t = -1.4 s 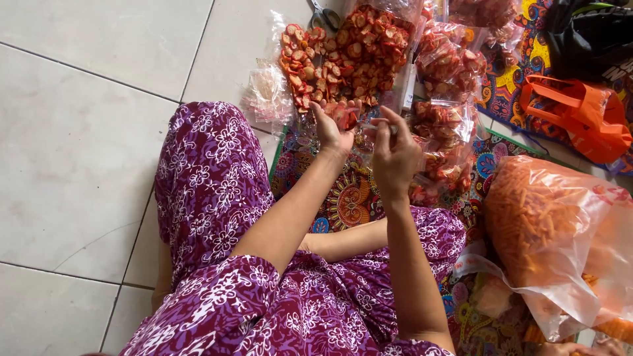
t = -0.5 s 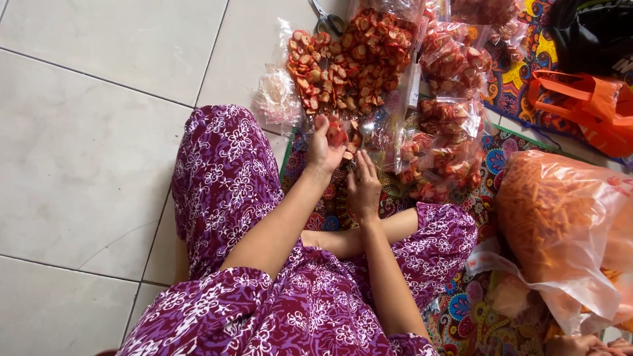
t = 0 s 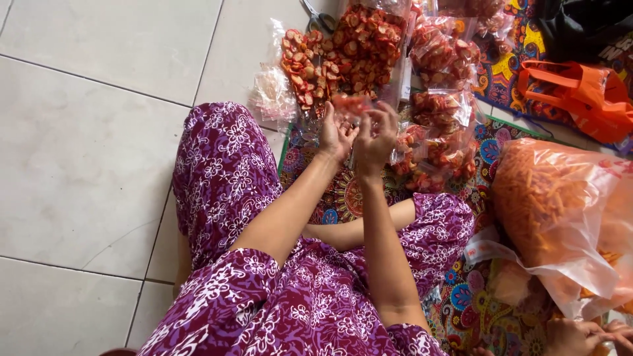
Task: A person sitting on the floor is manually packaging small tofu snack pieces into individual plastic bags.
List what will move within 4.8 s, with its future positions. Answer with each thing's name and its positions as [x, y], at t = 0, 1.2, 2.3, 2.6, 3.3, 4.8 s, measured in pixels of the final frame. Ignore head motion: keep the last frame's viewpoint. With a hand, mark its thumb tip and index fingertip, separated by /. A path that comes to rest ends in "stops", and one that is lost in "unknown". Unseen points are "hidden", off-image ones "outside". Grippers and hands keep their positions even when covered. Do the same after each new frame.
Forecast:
small clear plastic snack bag: [351, 106] [364, 167] [348, 165] [353, 164] [343, 165] [348, 169]
left hand: [326, 97]/[333, 101] [323, 143]/[328, 131] [351, 158]/[350, 146] [348, 156]/[346, 155] [345, 145]/[347, 147] [354, 155]/[351, 153]
right hand: [366, 111]/[365, 112] [368, 168]/[370, 166] [360, 167]/[358, 159] [359, 169]/[368, 148] [352, 171]/[350, 165] [363, 167]/[360, 167]

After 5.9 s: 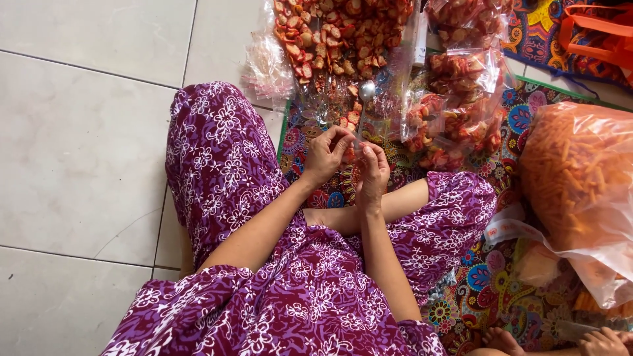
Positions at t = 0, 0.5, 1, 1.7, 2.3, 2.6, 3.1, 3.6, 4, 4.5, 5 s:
small clear plastic snack bag: [351, 151] [355, 158] [354, 160] [351, 157] [343, 151] [342, 160] [346, 163] [339, 166] [405, 167] [470, 138] hidden
left hand: [352, 132]/[352, 138] [365, 145]/[362, 144] [360, 144]/[359, 142] [360, 138]/[359, 137] [345, 126]/[345, 125] [347, 138]/[347, 137] [346, 143]/[347, 143] [337, 139]/[342, 143] [330, 132]/[340, 138] [340, 144]/[345, 144] [247, 64]/[258, 73]
right hand: [366, 148]/[363, 146] [366, 147]/[363, 145] [363, 148]/[359, 153] [356, 141]/[356, 141] [360, 146]/[359, 140] [351, 145]/[350, 142] [360, 147]/[354, 147] [342, 155]/[343, 151] [424, 169]/[417, 159] [465, 128]/[491, 114] [497, 139]/[501, 135]

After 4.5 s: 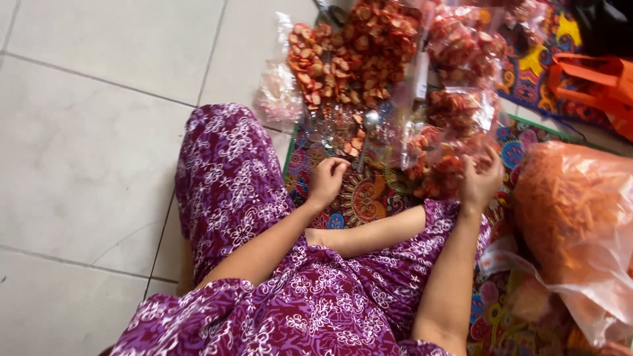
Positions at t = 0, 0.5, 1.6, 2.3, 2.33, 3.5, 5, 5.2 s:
small clear plastic snack bag: hidden hidden [272, 78] [244, 56] [248, 59] [359, 166] [351, 160] [349, 160]
left hand: [344, 164]/[348, 164] [260, 85]/[270, 94] [266, 88]/[260, 67] [243, 71]/[222, 40] [250, 76]/[227, 46] [363, 165]/[360, 164] [364, 172]/[353, 183] [341, 155]/[363, 160]
right hand: [462, 156]/[486, 145] [492, 168]/[496, 164] [489, 169]/[493, 164] [513, 169]/[512, 165] [508, 166]/[507, 163] [358, 171]/[376, 150] [361, 173]/[360, 161] [362, 172]/[368, 161]

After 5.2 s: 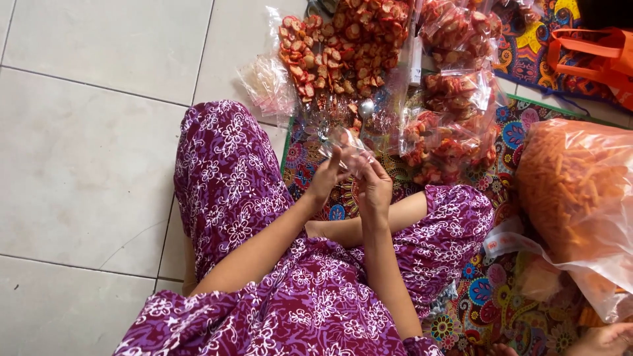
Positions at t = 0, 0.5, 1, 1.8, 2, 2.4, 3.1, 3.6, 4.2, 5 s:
metal spoon: [363, 124] [363, 124] [361, 128] [379, 87] [377, 48] [372, 66] [396, 107] [384, 99] [369, 80] [384, 84]
small clear plastic snack bag: [346, 151] [330, 147] [301, 142] [311, 140] [317, 142] [317, 140] [318, 143] [319, 145] [319, 146] [329, 99]
left hand: [337, 146]/[360, 150] [342, 141]/[316, 129] [301, 126]/[293, 127] [311, 124]/[311, 125] [316, 126]/[320, 127] [315, 126]/[321, 126] [317, 127]/[322, 129] [317, 128]/[321, 130] [318, 128]/[322, 132] [305, 70]/[327, 85]
right hand: [360, 162]/[365, 151] [333, 164]/[340, 152] [354, 155]/[361, 160] [392, 83]/[390, 82] [397, 52]/[400, 47] [390, 63]/[389, 58] [418, 106]/[421, 93] [400, 102]/[405, 94] [387, 90]/[392, 80] [417, 96]/[423, 86]

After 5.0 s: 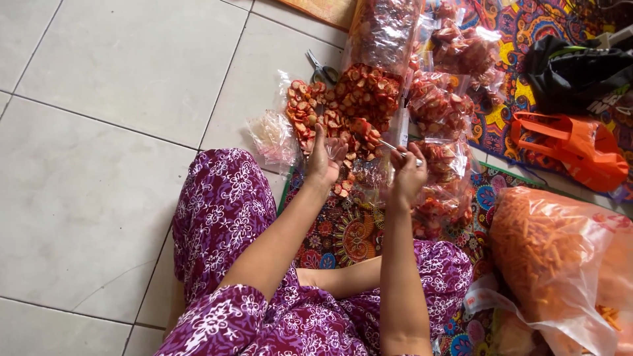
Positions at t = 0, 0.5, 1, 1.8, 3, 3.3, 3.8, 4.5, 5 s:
metal spoon: [381, 141] [377, 147] [374, 149] [398, 143] [368, 172] [367, 155] [362, 145] [381, 153] [371, 144]
small clear plastic snack bag: [332, 150] [346, 143] [352, 149] [327, 144] [313, 158] [313, 157] [318, 150] [334, 142] [347, 146]
left hand: [315, 124]/[330, 137] [329, 121]/[329, 130] [333, 128]/[344, 136] [310, 129]/[319, 134] [289, 138]/[303, 144] [284, 141]/[305, 150] [296, 133]/[311, 141] [304, 124]/[310, 136] [334, 135]/[327, 143]
right hand: [409, 154]/[414, 147] [413, 150]/[414, 140] [393, 151]/[386, 143] [412, 160]/[412, 150] [392, 176]/[394, 167] [386, 161]/[390, 153] [380, 156]/[384, 150] [414, 158]/[413, 146] [388, 139]/[388, 125]

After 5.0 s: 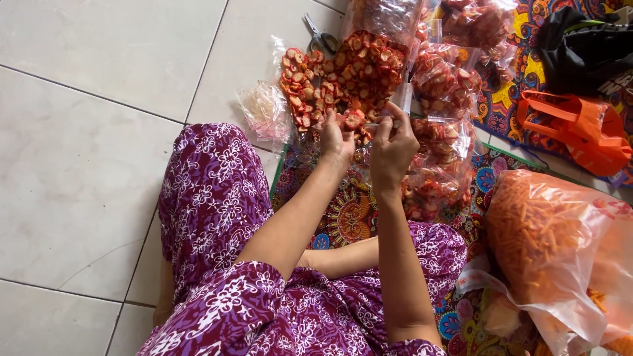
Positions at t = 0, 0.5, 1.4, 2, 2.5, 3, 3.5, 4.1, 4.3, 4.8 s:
metal spoon: [369, 124] [369, 132] [356, 135] [382, 121] [365, 122] [372, 121] [366, 132] [355, 136] [382, 140] [361, 146]
small clear plastic snack bag: [343, 124] [341, 123] [338, 125] [316, 122] [314, 121] [321, 117] [333, 122] [338, 124] [326, 126] [309, 125]
left hand: [329, 112]/[322, 120] [329, 107]/[336, 109] [329, 110]/[332, 110] [298, 111]/[300, 108] [295, 99]/[298, 105] [299, 93]/[316, 108] [311, 102]/[328, 115] [311, 108]/[341, 114] [313, 109]/[317, 121] [291, 109]/[301, 113]
right hand: [387, 119]/[388, 103] [387, 132]/[391, 114] [374, 157]/[369, 143] [399, 134]/[401, 122] [382, 133]/[384, 124] [397, 139]/[399, 129] [394, 146]/[393, 130] [373, 161]/[368, 148] [398, 163]/[401, 148] [376, 158]/[379, 146]

